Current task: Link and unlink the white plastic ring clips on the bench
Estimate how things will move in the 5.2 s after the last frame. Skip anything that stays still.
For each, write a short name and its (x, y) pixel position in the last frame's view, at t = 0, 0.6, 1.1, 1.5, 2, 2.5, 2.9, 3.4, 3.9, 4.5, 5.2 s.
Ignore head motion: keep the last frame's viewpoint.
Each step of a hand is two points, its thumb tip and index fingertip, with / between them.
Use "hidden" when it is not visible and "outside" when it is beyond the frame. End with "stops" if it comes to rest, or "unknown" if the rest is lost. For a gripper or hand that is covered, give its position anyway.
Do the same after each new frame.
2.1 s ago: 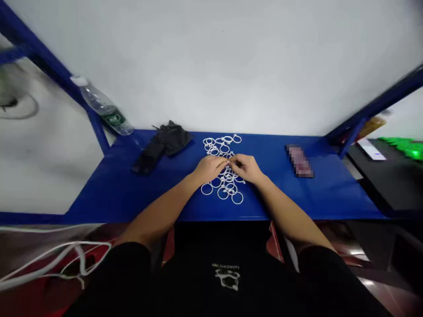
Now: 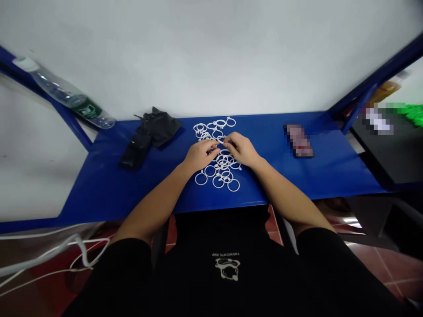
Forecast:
white plastic ring clip: (220, 145) (220, 143) (218, 143) (220, 146) (220, 146) (218, 154) hidden hidden hidden hidden hidden
white plastic ring clip: hidden hidden hidden hidden hidden hidden hidden (213, 143) (213, 139) (219, 144) (225, 139)
left hand: (217, 148)/(219, 144) (216, 144)/(219, 142) (214, 142)/(216, 143) (217, 145)/(218, 145) (218, 145)/(220, 145) (218, 153)/(220, 151) (213, 145)/(214, 143) (204, 142)/(208, 137) (207, 139)/(209, 136) (219, 144)/(220, 144) (212, 138)/(213, 136)
right hand: (225, 143)/(224, 145) (220, 152)/(220, 148) (220, 152)/(219, 150) (219, 149)/(216, 141) (221, 147)/(219, 144) (226, 147)/(221, 137) (221, 148)/(226, 152) (220, 152)/(220, 152) (221, 149)/(220, 149) (222, 146)/(217, 143) (227, 142)/(222, 139)

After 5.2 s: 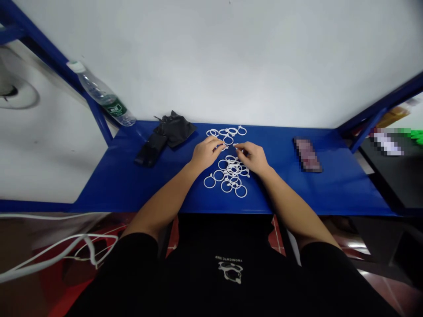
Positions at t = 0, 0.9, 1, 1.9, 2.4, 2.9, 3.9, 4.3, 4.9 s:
white plastic ring clip: hidden (221, 146) (220, 146) (229, 151) (230, 154) hidden hidden hidden hidden
white plastic ring clip: hidden hidden hidden hidden hidden (222, 148) (224, 150) (230, 152) (230, 157)
left hand: (223, 145)/(224, 143) (214, 142)/(218, 141) (217, 142)/(220, 142) (230, 151)/(229, 147) (231, 153)/(228, 152) (224, 150)/(224, 147) (223, 151)/(226, 146) (228, 152)/(231, 149) (229, 154)/(228, 156)
right hand: (237, 150)/(233, 147) (233, 154)/(230, 151) (234, 154)/(229, 152) (233, 155)/(225, 150) (231, 154)/(227, 155) (238, 148)/(235, 146) (232, 154)/(227, 151) (231, 153)/(229, 154) (232, 157)/(229, 159)

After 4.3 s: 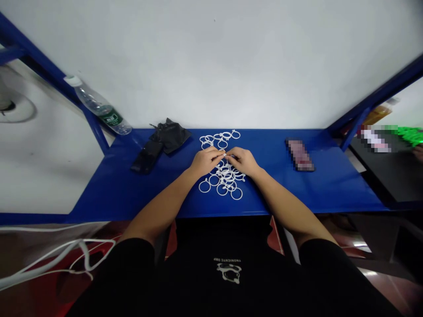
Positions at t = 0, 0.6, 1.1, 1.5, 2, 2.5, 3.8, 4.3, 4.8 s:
white plastic ring clip: (223, 144) (223, 144) (223, 145) (233, 150) (237, 149) (225, 157) hidden hidden hidden
white plastic ring clip: hidden hidden hidden hidden (206, 146) (206, 146) (214, 153) (224, 155) (224, 156)
left hand: (222, 155)/(225, 153) (224, 158)/(223, 159) (214, 148)/(215, 149) (215, 151)/(216, 153) (219, 156)/(220, 158) (223, 158)/(223, 162) (213, 154)/(216, 153) (223, 155)/(225, 154) (223, 155)/(224, 156)
right hand: (225, 157)/(224, 157) (226, 160)/(224, 162) (227, 152)/(219, 145) (232, 152)/(231, 145) (234, 150)/(233, 150) (227, 157)/(223, 158) (229, 156)/(229, 158) (226, 156)/(222, 156) (227, 158)/(222, 157)

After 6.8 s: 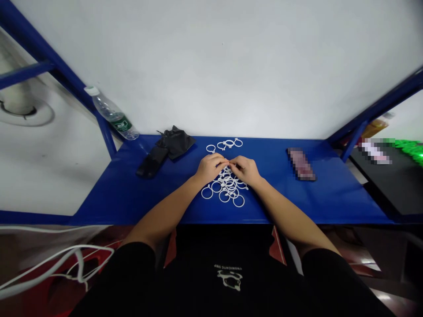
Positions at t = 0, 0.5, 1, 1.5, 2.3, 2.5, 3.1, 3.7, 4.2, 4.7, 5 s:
white plastic ring clip: (211, 149) (211, 154) (226, 156) (226, 160) hidden hidden hidden hidden hidden hidden hidden
white plastic ring clip: (239, 143) (239, 143) (239, 143) (239, 143) (249, 151) (247, 156) (227, 159) (229, 162) hidden hidden hidden
white plastic ring clip: (229, 143) (229, 143) (229, 143) (229, 143) (229, 143) (229, 143) (229, 143) (229, 143) (228, 144) (243, 152) (232, 156)
left hand: (228, 162)/(228, 163) (210, 156)/(214, 154) (225, 160)/(228, 157) (225, 159)/(226, 160) (228, 167)/(231, 157) (227, 165)/(230, 157) (225, 160)/(225, 159) (229, 165)/(226, 161) (231, 172)/(231, 163) (233, 171)/(231, 171) (229, 163)/(230, 156)
right hand: (229, 164)/(227, 165) (233, 160)/(232, 161) (229, 163)/(225, 159) (229, 162)/(227, 161) (244, 153)/(249, 146) (248, 160)/(244, 153) (229, 163)/(223, 159) (233, 161)/(227, 162) (229, 147)/(222, 142) (246, 151)/(241, 147) (236, 155)/(232, 150)

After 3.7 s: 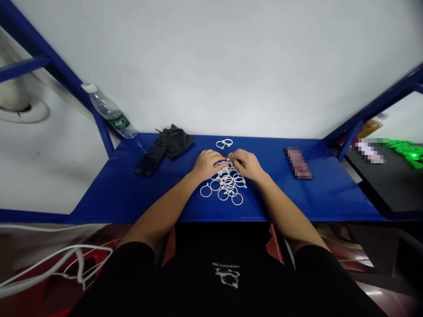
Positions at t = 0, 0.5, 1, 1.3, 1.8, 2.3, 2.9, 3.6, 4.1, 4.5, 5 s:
white plastic ring clip: (228, 142) (227, 143) (241, 151) (231, 155) (227, 158) (226, 161) hidden hidden hidden hidden hidden
white plastic ring clip: (220, 144) (220, 144) (220, 144) (220, 144) (220, 144) (220, 144) (220, 144) (220, 144) (220, 144) (232, 149) (239, 154)
white plastic ring clip: hidden hidden hidden (242, 151) (242, 151) (242, 151) (245, 152) (227, 162) (225, 163) hidden hidden
left hand: (228, 164)/(225, 160) (230, 171)/(230, 162) (232, 170)/(229, 170) (228, 162)/(229, 155) (225, 160)/(225, 162) (223, 160)/(223, 164) (225, 161)/(221, 166) (226, 164)/(222, 168) (225, 165)/(219, 170) (225, 163)/(220, 169) (226, 165)/(225, 166)
right hand: (232, 159)/(226, 161) (228, 146)/(221, 141) (244, 151)/(239, 147) (235, 154)/(231, 149) (227, 160)/(224, 155) (226, 162)/(224, 162) (247, 155)/(242, 149) (226, 165)/(224, 165) (225, 167)/(226, 170) (236, 155)/(231, 150) (239, 156)/(237, 150)

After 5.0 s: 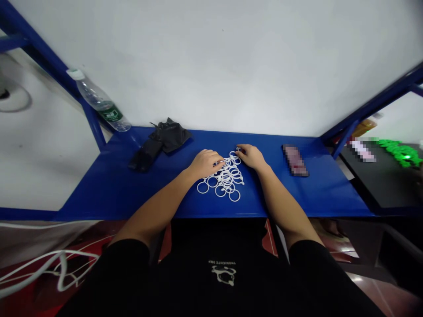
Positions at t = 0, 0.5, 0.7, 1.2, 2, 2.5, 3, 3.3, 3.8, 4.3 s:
white plastic ring clip: hidden hidden hidden hidden hidden hidden (236, 162) (244, 168) (244, 163) (228, 155)
left hand: (223, 161)/(222, 162) (222, 160)/(222, 155) (223, 162)/(222, 153) (227, 164)/(226, 153) (228, 169)/(228, 155) (228, 168)/(227, 155) (229, 171)/(229, 158) (229, 169)/(229, 156) (228, 164)/(228, 156) (224, 159)/(224, 163)
right hand: (236, 152)/(235, 146) (238, 151)/(238, 150) (239, 152)/(238, 152) (234, 151)/(232, 152) (231, 156)/(226, 152) (235, 155)/(231, 153) (236, 159)/(231, 160) (241, 156)/(236, 154) (244, 160)/(241, 159) (230, 154)/(227, 152)

